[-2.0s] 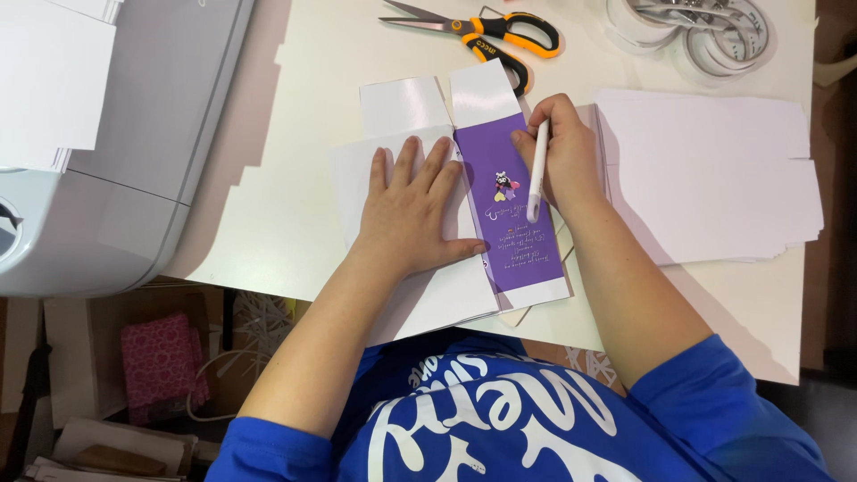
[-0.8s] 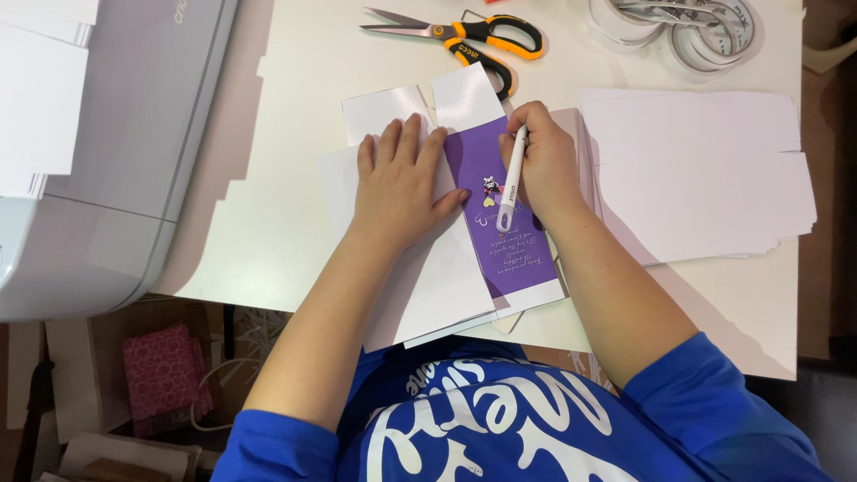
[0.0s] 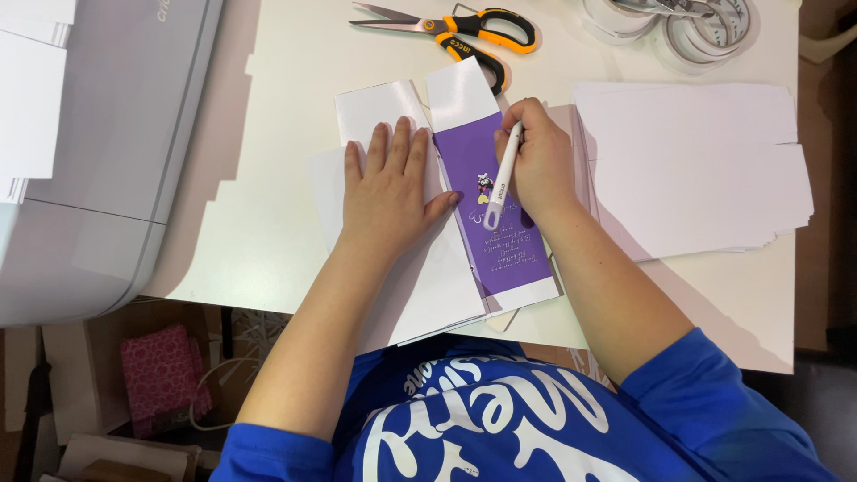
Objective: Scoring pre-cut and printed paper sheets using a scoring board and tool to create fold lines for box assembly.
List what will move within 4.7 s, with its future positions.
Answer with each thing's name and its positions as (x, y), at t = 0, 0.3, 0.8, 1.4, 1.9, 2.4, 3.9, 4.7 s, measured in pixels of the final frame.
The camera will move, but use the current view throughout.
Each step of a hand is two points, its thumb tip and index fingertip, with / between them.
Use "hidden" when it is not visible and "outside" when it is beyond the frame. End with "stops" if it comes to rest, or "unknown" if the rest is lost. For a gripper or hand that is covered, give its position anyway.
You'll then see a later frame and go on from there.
white Cricut scoring stylus: (505, 174) (510, 166) (482, 186) (502, 179) (501, 178) (493, 183) (496, 176) (494, 174)
purple printed box sheet with white flaps: (471, 205) (471, 207) (458, 215) (463, 219) (461, 215) stops
plain white paper sheet: (396, 237) (394, 234) (392, 261) (387, 254) (386, 248) (382, 249) (383, 244) (384, 242)
left hand: (459, 201)/(421, 141) (462, 202)/(426, 141) (446, 216)/(405, 160) (446, 218)/(409, 157) (445, 210)/(410, 151) (440, 212)/(401, 153) (442, 206)/(403, 148) (437, 222)/(412, 178)
right hand: (502, 143)/(508, 138) (496, 144)/(515, 137) (478, 156)/(490, 148) (493, 156)/(499, 149) (494, 151)/(501, 146) (479, 158)/(492, 149) (488, 151)/(496, 144) (489, 149)/(494, 143)

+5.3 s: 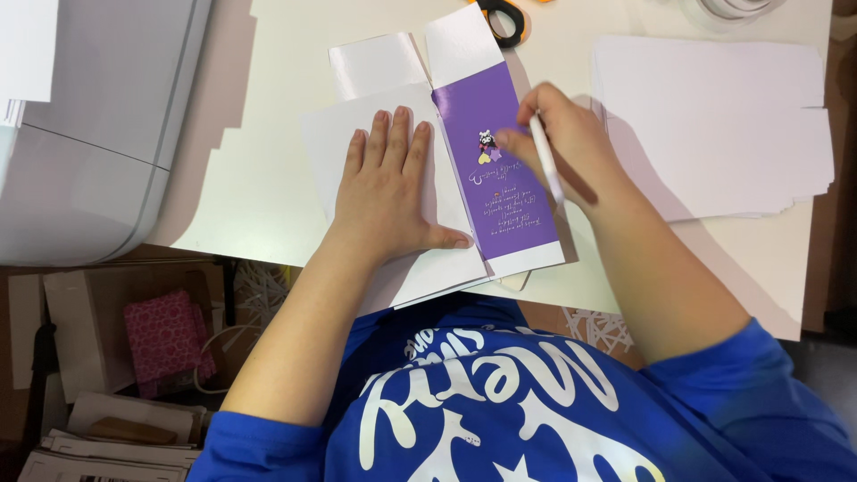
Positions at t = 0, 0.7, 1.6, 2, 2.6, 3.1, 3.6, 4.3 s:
white Cricut scoring stylus: (545, 155) (557, 205) (541, 193) (495, 119) (508, 118) (505, 123) (521, 116) (554, 210)
left hand: (471, 250)/(424, 129) (468, 258)/(419, 127) (477, 263)/(426, 131) stops
right hand: (497, 144)/(523, 138) (520, 196)/(541, 176) (518, 174)/(535, 159) (488, 99)/(515, 91) (501, 94)/(523, 91) (501, 93)/(520, 90) (502, 87)/(527, 91) (522, 196)/(543, 177)

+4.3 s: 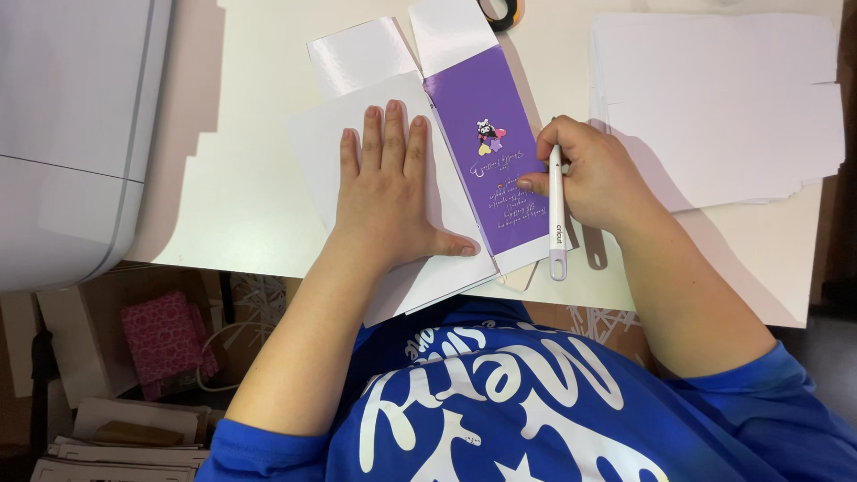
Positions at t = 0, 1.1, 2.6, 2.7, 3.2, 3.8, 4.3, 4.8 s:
white Cricut scoring stylus: (556, 205) (485, 93) (498, 94) (502, 104) (539, 190) (590, 254) (491, 102) (493, 111)
purple printed box sheet with white flaps: (473, 153) (470, 161) (461, 169) stops
right hand: (521, 190)/(544, 170) (484, 70)/(513, 65) (441, 103)/(455, 112) (445, 112)/(461, 121) (477, 188)/(489, 198) (515, 269)/(528, 276) (433, 103)/(438, 99) (440, 112)/(449, 120)

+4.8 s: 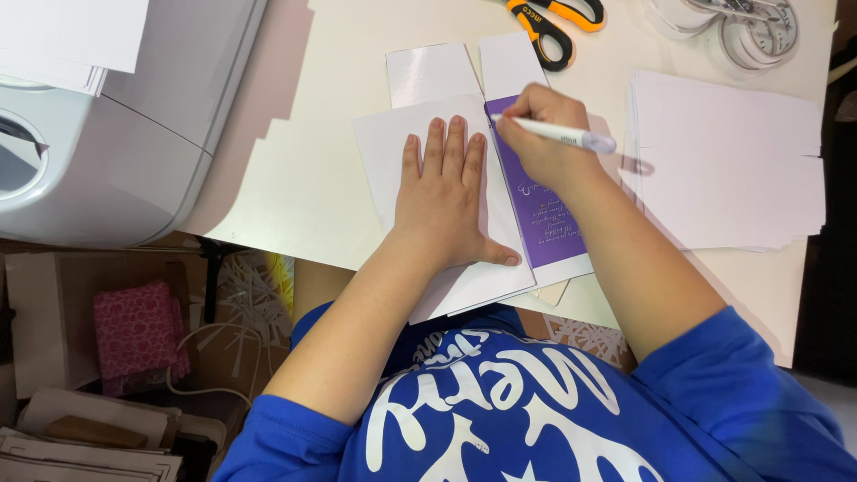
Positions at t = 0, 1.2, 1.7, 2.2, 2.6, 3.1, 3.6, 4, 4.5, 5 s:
white Cricut scoring stylus: (553, 133) (551, 221) (550, 224) (571, 219) (569, 101) (608, 227) (591, 192) (588, 168) (638, 160) (562, 192)
purple printed box sheet with white flaps: (520, 179) (524, 184) (524, 186) (528, 185) (526, 184) (496, 228) (502, 221) (505, 201) (494, 206) (466, 209)
plain white paper sheet: (445, 206) (445, 206) (444, 210) (456, 213) (455, 216) (391, 198) (405, 196) (408, 186) (400, 174) (386, 154)
left hand: (521, 269)/(479, 142) (535, 305)/(507, 175) (524, 283)/(530, 254) (506, 247)/(512, 204) (517, 237)/(512, 187) (507, 215)/(473, 159) (527, 225)/(477, 163) (531, 207)/(473, 149) (521, 214)/(481, 151) (502, 205)/(472, 142)
right hand: (503, 127)/(510, 136) (538, 201)/(534, 198) (536, 202)/(533, 199) (539, 205)/(537, 191) (539, 113)/(562, 93) (570, 203)/(600, 185) (586, 162)/(617, 163) (584, 126)/(600, 137) (609, 139)/(637, 137) (570, 157)/(595, 160)

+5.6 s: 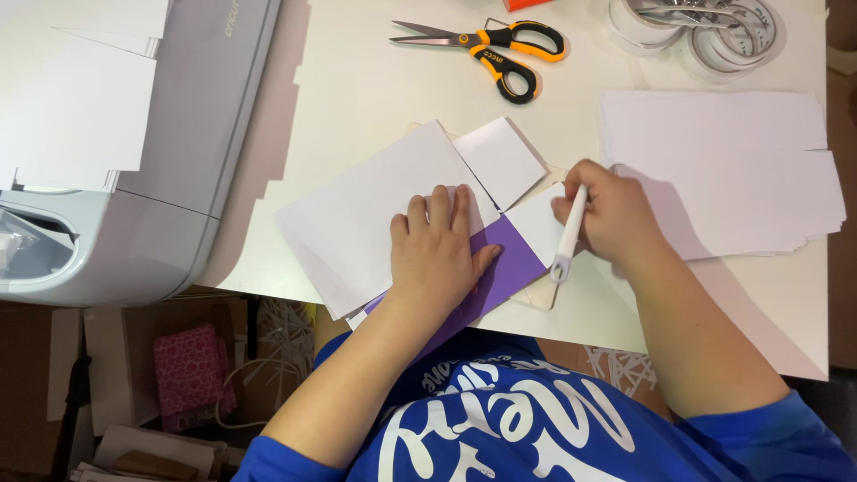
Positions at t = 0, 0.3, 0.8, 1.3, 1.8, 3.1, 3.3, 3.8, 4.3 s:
white Cricut scoring stylus: (572, 230) (539, 245) (535, 252) (538, 250) (539, 249) (531, 241) (539, 235) (521, 191) (513, 169)
purple printed box sheet with white flaps: (441, 258) (438, 265) (432, 264) (431, 265) (433, 263) (428, 259) (427, 256) (424, 255) (420, 250)
plain white paper sheet: (388, 218) (381, 217) (378, 211) (376, 212) (376, 213) (374, 206) (373, 204) (375, 202) (371, 197)
left hand: (497, 255)/(462, 199) (478, 237)/(441, 190) (480, 241)/(455, 191) (452, 233)/(446, 196) (451, 231)/(437, 194) (474, 229)/(426, 179) (473, 228)/(425, 177) (474, 227)/(426, 177) (454, 214)/(424, 172)
right hand: (554, 216)/(572, 210) (541, 211)/(554, 214) (543, 214)/(553, 222) (542, 217)/(552, 221) (542, 218)/(553, 220) (516, 231)/(531, 212) (515, 234)/(536, 208) (518, 168)/(539, 161) (497, 158)/(521, 154)

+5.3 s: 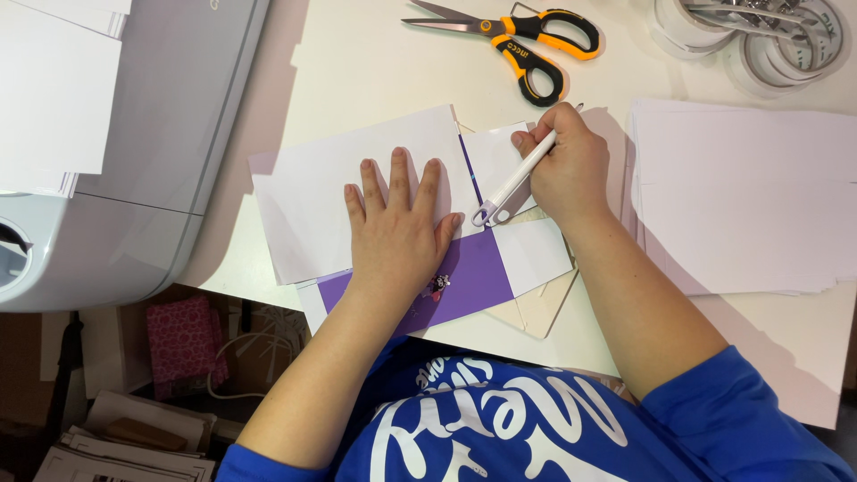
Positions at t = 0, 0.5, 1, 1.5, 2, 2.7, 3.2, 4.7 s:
white Cricut scoring stylus: (520, 173) (515, 174) (513, 173) (513, 173) (549, 182) (563, 293) (566, 295) (507, 176)
left hand: (459, 221)/(431, 170) (458, 219)/(432, 170) (458, 220)/(431, 169) (458, 220)/(431, 169) (462, 227)/(432, 169) (469, 232)/(429, 173) (470, 232)/(430, 172) (487, 253)/(429, 174)
right hand: (521, 139)/(542, 148) (525, 136)/(540, 148) (523, 139)/(538, 149) (525, 136)/(539, 149) (528, 155)/(552, 166) (541, 281)/(573, 264) (549, 275)/(575, 266) (525, 150)/(535, 159)

